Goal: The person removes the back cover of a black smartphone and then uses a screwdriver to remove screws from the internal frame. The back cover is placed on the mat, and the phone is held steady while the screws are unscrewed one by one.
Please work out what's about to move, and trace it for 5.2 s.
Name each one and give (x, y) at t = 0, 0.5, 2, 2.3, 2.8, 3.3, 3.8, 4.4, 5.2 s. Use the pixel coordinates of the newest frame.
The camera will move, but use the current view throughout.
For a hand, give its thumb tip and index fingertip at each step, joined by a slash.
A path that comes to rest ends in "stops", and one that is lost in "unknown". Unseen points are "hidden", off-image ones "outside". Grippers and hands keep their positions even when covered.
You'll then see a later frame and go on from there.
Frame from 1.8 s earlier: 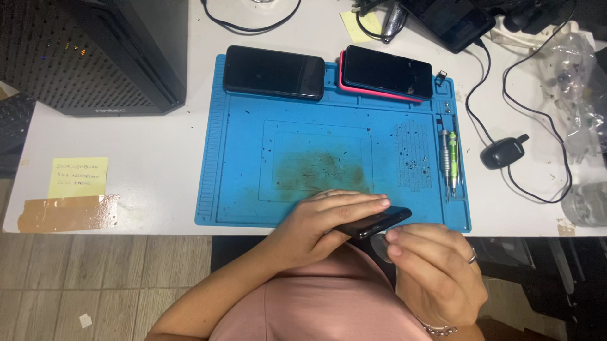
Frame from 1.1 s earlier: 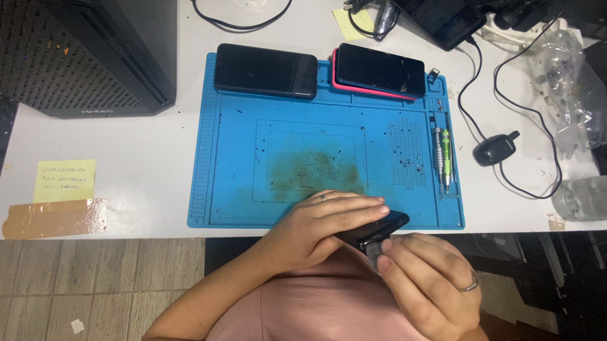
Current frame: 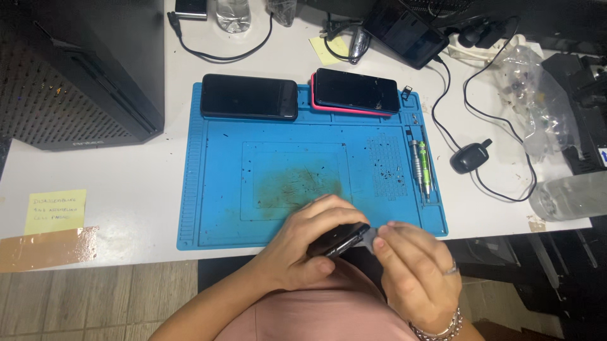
black smartphone body: (342, 242) (346, 238) (358, 212) (367, 210) (372, 184) (386, 178) (357, 170) (426, 170) (412, 169)
black phone back cover: (331, 239) (332, 230) (346, 209) (352, 218) (287, 155) (286, 143) (319, 172) (315, 157) (283, 141)
gray pry pick: (370, 237) (363, 221) (431, 219) (431, 219) (431, 219) (431, 219) (431, 219) hidden hidden
left hand: (327, 265)/(367, 225) (334, 270)/(359, 213) (361, 249)/(349, 176) (322, 219)/(338, 209) (244, 155)/(246, 163) (244, 150)/(238, 155) (309, 192)/(310, 178) (284, 171)/(291, 168) (250, 162)/(262, 163)
right hand: (381, 245)/(378, 240) (379, 225)/(375, 226) (342, 248)/(377, 181) (352, 253)/(372, 187) (395, 205)/(390, 184) (412, 204)/(396, 180) (390, 201)/(366, 182) (446, 209)/(425, 177) (435, 204)/(412, 176)

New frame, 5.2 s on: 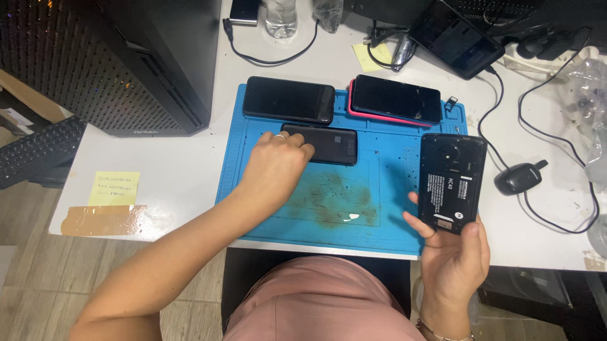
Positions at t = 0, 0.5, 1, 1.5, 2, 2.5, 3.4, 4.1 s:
black smartphone body: (451, 184) (430, 183) (426, 186) (429, 185) stops
left hand: (286, 162)/(298, 163) (324, 178)/(323, 179) (331, 176)/(339, 174) (322, 175)/(329, 174) (315, 171)/(322, 167) (333, 186)/(335, 185) (265, 170)/(269, 166) (265, 168)/(268, 166)
right hand: (474, 223)/(451, 191) (456, 223)/(437, 189) (455, 224)/(432, 193) (457, 224)/(435, 193) (459, 223)/(437, 191) (457, 223)/(435, 193) (455, 222)/(436, 194) (454, 221)/(439, 188)

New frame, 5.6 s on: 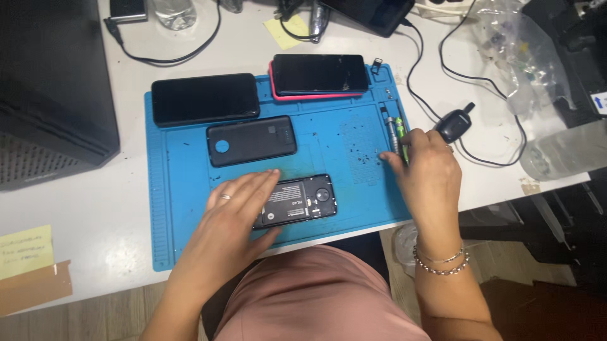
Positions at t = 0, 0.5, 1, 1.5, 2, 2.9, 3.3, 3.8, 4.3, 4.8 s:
black smartphone body: (292, 201) (279, 205) (277, 205) (277, 205) (273, 205) (272, 206) (275, 205) (279, 207) (288, 208) (284, 208)
silver precision screwdriver: (393, 140) (363, 136) (266, 159) (258, 165) (250, 171) (251, 169) (252, 166) (262, 165) (280, 169) (275, 171)
left hand: (279, 231)/(279, 174) (255, 237)/(239, 179) (259, 234)/(234, 171) (259, 233)/(235, 172) (258, 230)/(235, 171) (259, 231)/(231, 170) (259, 234)/(229, 170) (268, 233)/(237, 163) (281, 234)/(253, 164) (280, 236)/(248, 164)
right hand: (383, 154)/(409, 145) (351, 153)/(381, 106) (260, 172)/(276, 126) (258, 176)/(263, 134) (255, 182)/(247, 146) (254, 183)/(247, 146) (251, 179)/(251, 140) (259, 179)/(262, 141) (270, 183)/(284, 145) (268, 185)/(278, 148)

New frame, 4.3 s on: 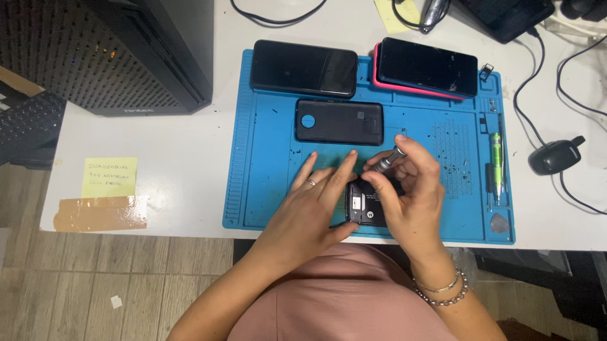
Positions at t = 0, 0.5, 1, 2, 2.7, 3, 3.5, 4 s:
right hand: (366, 176)/(397, 141) (363, 177)/(391, 143) (373, 175)/(396, 142) (364, 189)/(393, 146) (380, 178)/(389, 144) (367, 180)/(392, 145) (381, 175)/(390, 140) (377, 176)/(399, 140)

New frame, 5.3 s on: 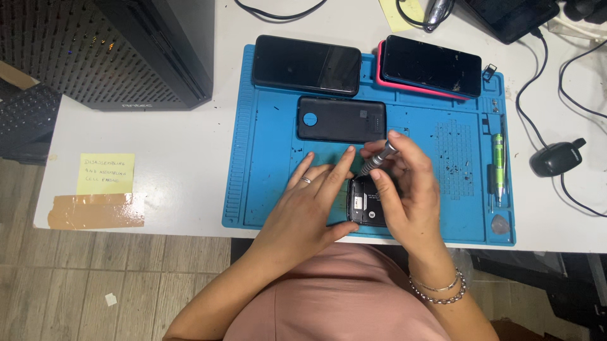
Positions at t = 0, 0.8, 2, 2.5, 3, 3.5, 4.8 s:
black smartphone body: (379, 204) (380, 204) (378, 203) (380, 206) (396, 206) stops
silver precision screwdriver: (376, 160) (375, 162) (376, 163) (379, 160) (427, 167) (438, 175) (434, 177)
left hand: (358, 232)/(353, 150) (359, 232)/(354, 150) (359, 231)/(354, 151) (360, 232)/(355, 152) (357, 186)/(358, 187) (351, 182)/(355, 186) (356, 182)/(345, 184)
right hand: (376, 173)/(390, 137) (382, 170)/(387, 138) (388, 171)/(391, 141) (374, 174)/(398, 134) (411, 175)/(471, 142) (420, 185)/(483, 153) (417, 188)/(485, 152)

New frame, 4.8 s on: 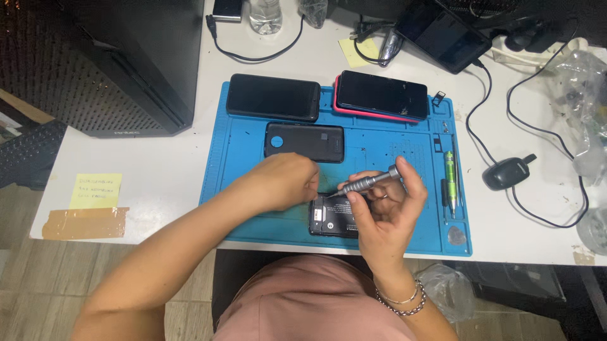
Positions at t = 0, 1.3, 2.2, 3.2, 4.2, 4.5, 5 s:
silver precision screwdriver: (365, 183) (358, 180) (331, 177) (317, 183) (317, 178) (321, 176) (347, 179)
left hand: (312, 194)/(304, 196) (307, 192)/(308, 191) (311, 220)/(311, 193) (312, 221)/(308, 195) (311, 221)/(309, 194) (311, 220)/(310, 191) (306, 195)/(310, 192)
right hand: (353, 194)/(403, 159) (348, 190)/(394, 156) (328, 188)/(354, 154) (323, 190)/(319, 165) (324, 187)/(323, 155) (323, 189)/(331, 154) (339, 190)/(378, 155)

